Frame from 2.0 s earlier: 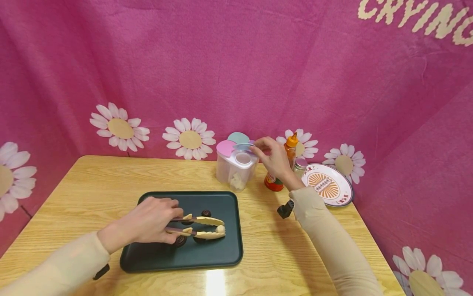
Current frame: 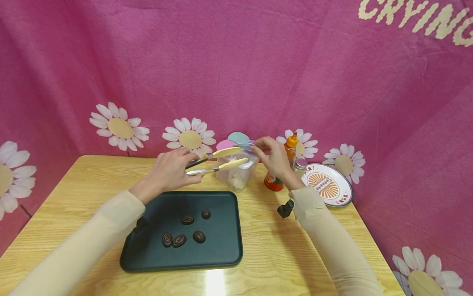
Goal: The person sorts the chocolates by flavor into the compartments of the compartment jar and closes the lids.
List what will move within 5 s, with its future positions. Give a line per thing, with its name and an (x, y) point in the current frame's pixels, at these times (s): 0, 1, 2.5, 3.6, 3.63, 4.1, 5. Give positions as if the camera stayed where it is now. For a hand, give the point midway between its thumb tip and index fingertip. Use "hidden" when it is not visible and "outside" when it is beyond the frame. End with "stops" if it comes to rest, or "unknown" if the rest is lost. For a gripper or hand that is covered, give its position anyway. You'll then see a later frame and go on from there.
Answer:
metal tongs with yellow tips: (210, 163) (140, 174) (108, 194) (103, 196) stops
left hand: (205, 167) (140, 181) (110, 197) (175, 161) (179, 160) (222, 152) (242, 148)

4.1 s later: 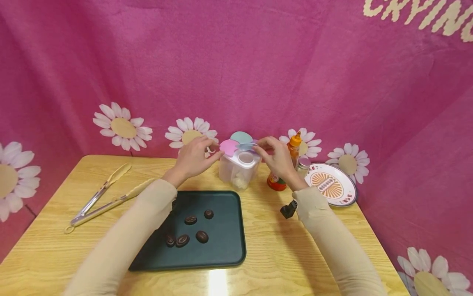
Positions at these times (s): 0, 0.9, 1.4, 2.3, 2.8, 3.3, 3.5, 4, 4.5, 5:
left hand: (224, 152) (245, 148) (245, 156) (245, 162) (245, 163) (245, 163) (244, 164) (249, 161) (245, 163) (237, 161)
right hand: (257, 147) (257, 149) (256, 157) (254, 163) (253, 163) (252, 163) (252, 164) (255, 153) (252, 153) (250, 160)

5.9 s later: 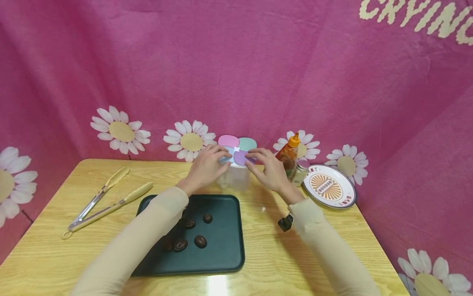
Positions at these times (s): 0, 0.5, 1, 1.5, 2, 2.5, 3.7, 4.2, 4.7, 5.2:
left hand: (234, 160) (225, 155) (231, 163) (234, 163) (234, 160) (233, 156) (217, 152) (168, 173) (121, 190) (110, 206)
right hand: (249, 160) (242, 164) (244, 162) (241, 162) (241, 161) (246, 156) (248, 147) stops

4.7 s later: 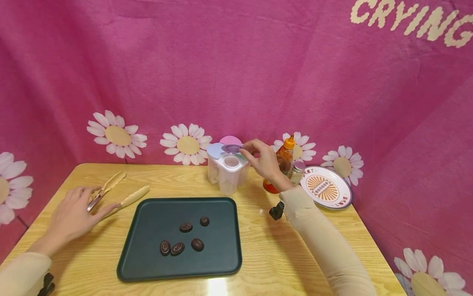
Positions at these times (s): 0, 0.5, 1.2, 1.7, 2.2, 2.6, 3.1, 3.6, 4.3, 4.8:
metal tongs with yellow tips: (106, 200) (104, 204) (105, 200) (106, 196) (117, 193) (138, 205) (154, 220) (163, 223) (172, 223) (175, 207)
small round dark chocolate: (205, 221) (205, 221) (205, 221) (205, 221) (205, 221) (205, 221) (205, 221) (205, 221) (209, 221) (214, 202)
left hand: (118, 194) (106, 210) (105, 208) (108, 198) (120, 199) (140, 208) (156, 223) (165, 225) (172, 225) (176, 210)

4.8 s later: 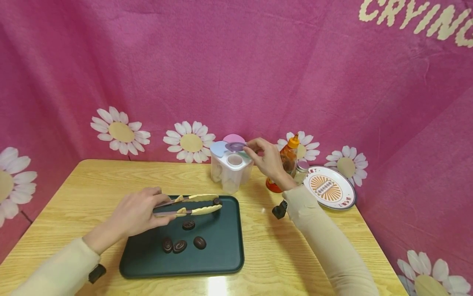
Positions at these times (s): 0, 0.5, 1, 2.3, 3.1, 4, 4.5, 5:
metal tongs with yellow tips: (180, 206) (190, 178) (199, 165) (170, 190) (150, 226) (150, 227) (157, 209) (176, 182)
small round dark chocolate: (217, 201) (226, 171) (233, 157) hidden hidden hidden hidden hidden
oval dark chocolate: (188, 225) (188, 225) (188, 225) (188, 225) (188, 225) (190, 223) (198, 203) (212, 173)
left hand: (179, 208) (183, 181) (193, 167) (164, 194) (150, 227) (149, 229) (156, 212) (169, 186)

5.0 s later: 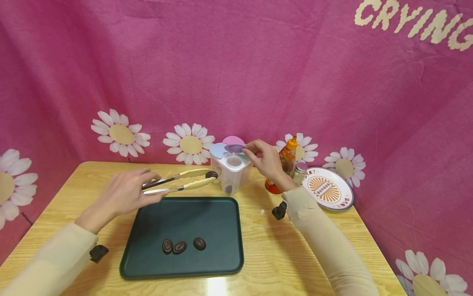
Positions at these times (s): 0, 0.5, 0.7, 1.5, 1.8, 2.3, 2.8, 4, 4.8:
metal tongs with yellow tips: (176, 183) (193, 167) (198, 165) (194, 167) (182, 176) (165, 199) (158, 229) (163, 237) (179, 188)
oval dark chocolate: (211, 174) (228, 159) (232, 158) hidden hidden hidden hidden hidden hidden
oval dark chocolate: (200, 243) (200, 243) (200, 243) (200, 243) (200, 243) (200, 243) (200, 243) (202, 239) (217, 182)
left hand: (169, 187) (186, 170) (191, 168) (188, 170) (174, 179) (161, 202) (158, 229) (162, 236) (172, 191)

